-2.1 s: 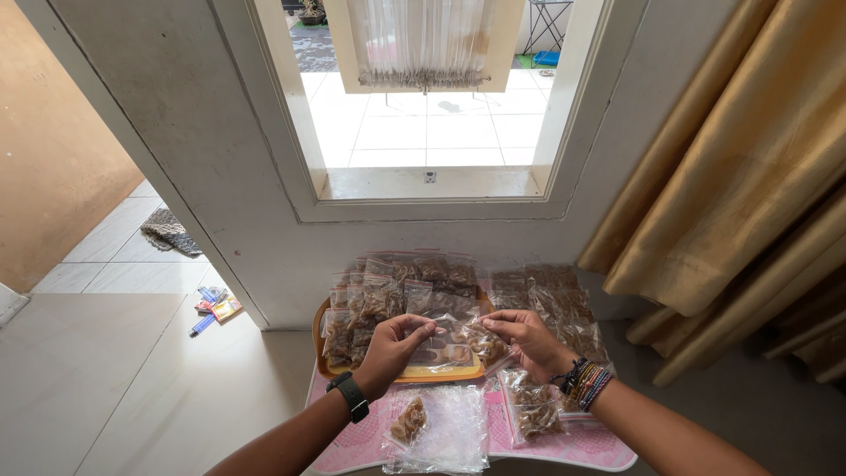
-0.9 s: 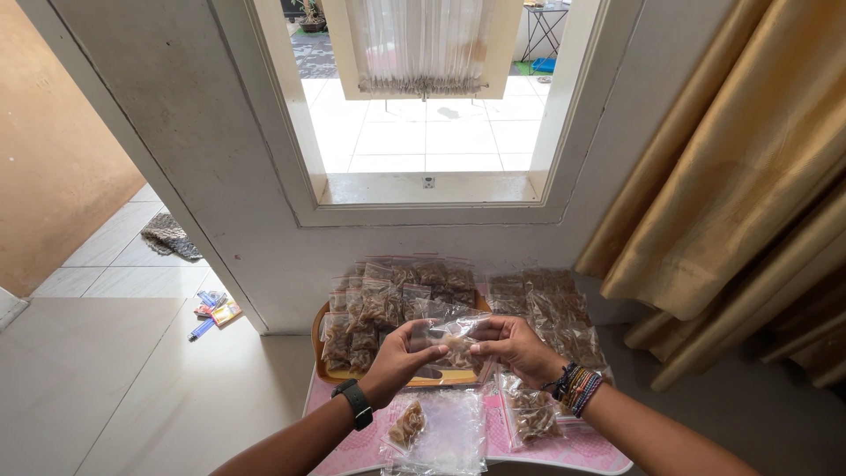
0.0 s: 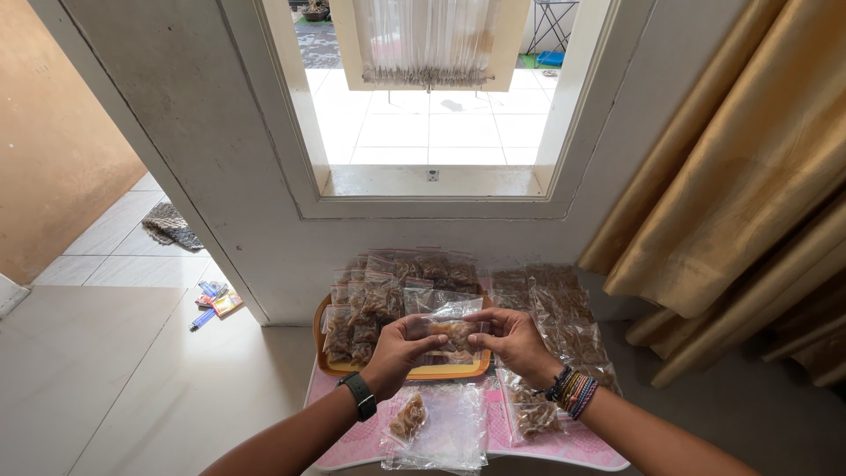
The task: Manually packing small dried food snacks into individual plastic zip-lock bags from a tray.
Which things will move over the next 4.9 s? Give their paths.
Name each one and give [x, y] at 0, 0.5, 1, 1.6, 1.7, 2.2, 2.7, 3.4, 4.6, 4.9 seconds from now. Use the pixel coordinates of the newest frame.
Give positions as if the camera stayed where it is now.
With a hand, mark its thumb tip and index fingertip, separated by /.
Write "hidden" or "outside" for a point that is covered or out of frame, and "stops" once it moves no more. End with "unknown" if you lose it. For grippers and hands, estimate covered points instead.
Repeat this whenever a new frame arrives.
larger clear zip-lock bag: [443, 327] [445, 322] [450, 321] [450, 323] [450, 323] [450, 326] [449, 325] [436, 314] [421, 282] [420, 283]
small packet of brown snacks: [453, 335] [445, 339] [447, 341] [452, 342] [452, 342] [446, 345] [442, 344] [429, 330] [416, 311] [412, 312]
left hand: [441, 341]/[441, 325] [442, 343]/[445, 316] [443, 353]/[450, 331] [443, 343]/[452, 333] [442, 340]/[450, 336] [449, 357]/[454, 340] [444, 349]/[449, 340] [432, 332]/[435, 320] [410, 311]/[412, 298] [409, 311]/[412, 299]
right hand: [473, 342]/[465, 319] [467, 343]/[461, 327] [472, 339]/[464, 327] [473, 340]/[465, 327] [471, 343]/[465, 326] [467, 350]/[456, 336] [464, 348]/[457, 330] [476, 328]/[471, 320] [422, 335]/[416, 337] [437, 322]/[427, 308]

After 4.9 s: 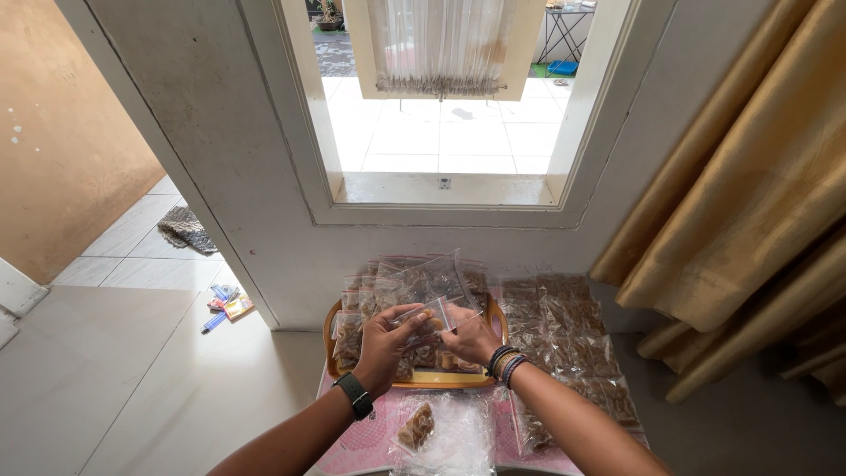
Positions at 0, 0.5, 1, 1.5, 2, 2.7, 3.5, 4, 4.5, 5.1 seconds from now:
larger clear zip-lock bag: [432, 291] [437, 294] [439, 298] [440, 301] [440, 303] [436, 301] [436, 303] [437, 302] [439, 305] [445, 321]
small packet of brown snacks: [424, 320] [428, 323] [430, 326] [432, 328] [432, 330] [431, 328] [433, 331] [431, 330] [431, 331] [437, 345]
small packet of brown snacks: hidden [491, 331] [488, 335] [493, 337] [495, 337] [470, 354] [465, 358] [481, 344] [511, 321] [508, 331]
left hand: [421, 319]/[424, 306] [422, 322]/[424, 309] [426, 324]/[427, 313] [428, 326]/[430, 314] [430, 328]/[431, 316] [429, 327]/[430, 315] [431, 329]/[432, 318] [430, 329]/[431, 317] [430, 329]/[430, 314] [440, 341]/[441, 323]
right hand: [448, 330]/[438, 316] [492, 334]/[495, 324] [496, 334]/[494, 328] [501, 332]/[501, 322] [503, 332]/[506, 329] [502, 345]/[499, 341] [478, 369]/[479, 363] [485, 355]/[486, 346] [506, 327]/[513, 323] [503, 327]/[499, 324]

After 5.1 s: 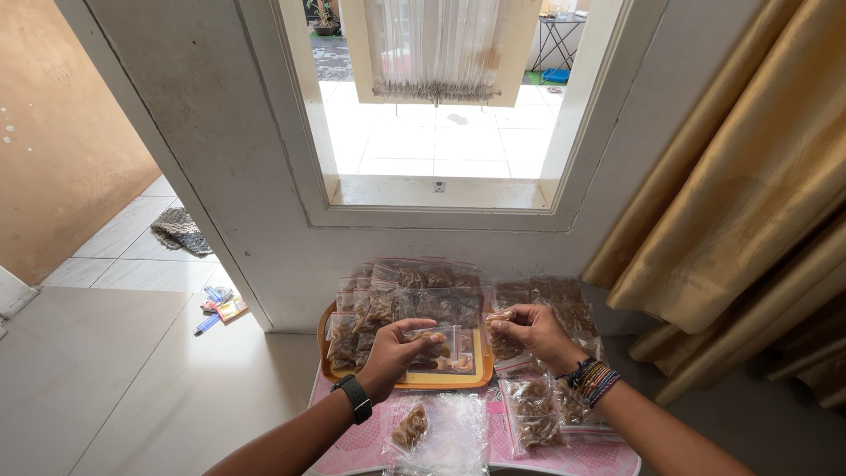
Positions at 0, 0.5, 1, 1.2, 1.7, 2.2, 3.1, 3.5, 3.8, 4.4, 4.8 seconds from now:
larger clear zip-lock bag: [440, 321] [443, 327] [444, 333] [444, 333] [442, 334] [444, 336] [445, 339] [445, 340] [443, 338] [442, 335] [448, 338]
small packet of brown snacks: [432, 345] [438, 354] [441, 359] stops
small packet of brown snacks: [502, 331] [497, 335] [492, 340] [489, 339] [481, 334] [481, 336] [472, 345] [466, 349] [462, 347] [458, 341] [452, 343]
left hand: [435, 341]/[436, 323] [439, 347]/[442, 329] [443, 352]/[446, 334] [443, 353]/[447, 335] [444, 355]/[446, 337] [443, 352]/[446, 342] [443, 343]/[452, 343] [444, 347]/[450, 345] [442, 344]/[446, 345] [437, 335]/[446, 336] [428, 318]/[451, 338]
right hand: [497, 327]/[493, 324] [494, 330]/[487, 325] [489, 346]/[484, 330] [488, 346]/[484, 336] [487, 348]/[480, 328] [492, 335]/[483, 323] [486, 333]/[469, 328] [482, 346]/[465, 331] [481, 348]/[465, 329] stops

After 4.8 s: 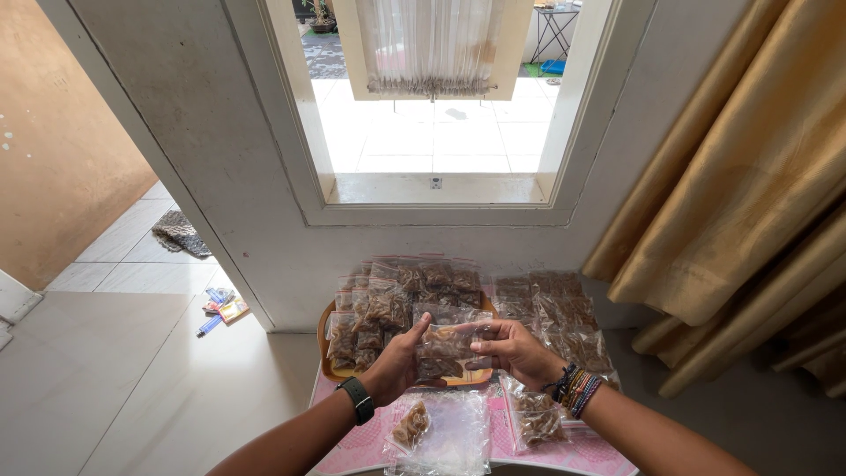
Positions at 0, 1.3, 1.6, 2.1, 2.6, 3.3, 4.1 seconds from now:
larger clear zip-lock bag: [447, 337] [446, 336] [446, 336] [445, 336] [444, 335] [436, 304] [429, 306]
small packet of brown snacks: [440, 364] [441, 366] [441, 366] [440, 366] [439, 364] [424, 338] [417, 341]
small packet of brown snacks: [451, 341] [437, 338] [437, 338] [436, 337] [434, 336] [415, 313] [408, 314]
left hand: [426, 317]/[450, 336] [441, 346]/[447, 345] [440, 345]/[445, 344] [442, 349]/[446, 344] [440, 345]/[445, 341] [414, 316]/[420, 311] [413, 314]/[414, 311]
right hand: [476, 348]/[460, 329] [476, 355]/[461, 335] [475, 355]/[462, 335] [474, 356]/[460, 334] [473, 356]/[460, 335] [488, 332]/[483, 325] [441, 370]/[440, 370]

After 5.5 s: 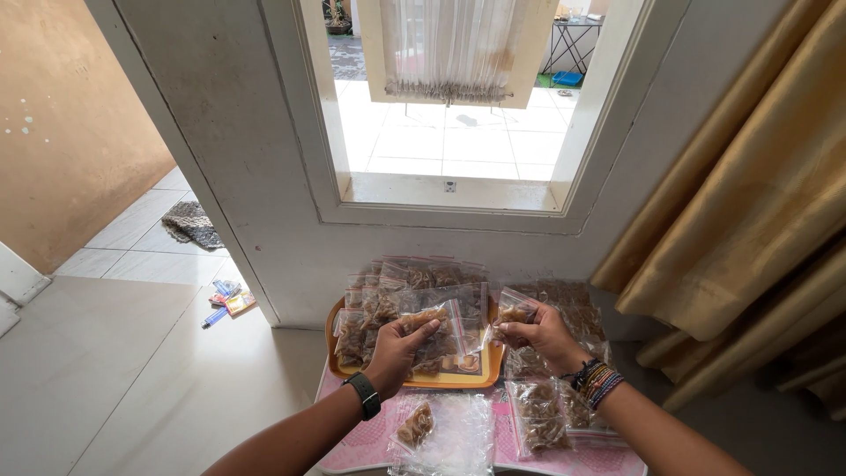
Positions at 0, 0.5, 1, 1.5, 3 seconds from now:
larger clear zip-lock bag: [444, 319] [444, 324] [445, 330] [445, 330] [451, 338]
small packet of brown snacks: [435, 346] [436, 350] [441, 356] [442, 358] [447, 363]
small packet of brown snacks: [426, 321] [428, 325] [434, 328] [434, 330] [439, 342]
small packet of brown snacks: [514, 312] [509, 309] [495, 317] [493, 315] [461, 326]
left hand: [432, 326]/[436, 324] [437, 329]/[440, 329] [442, 335]/[446, 334] stops
right hand: [504, 328]/[505, 319] [507, 322]/[506, 311] [503, 323]/[504, 307] [506, 317]/[503, 308] [483, 330]/[470, 327]

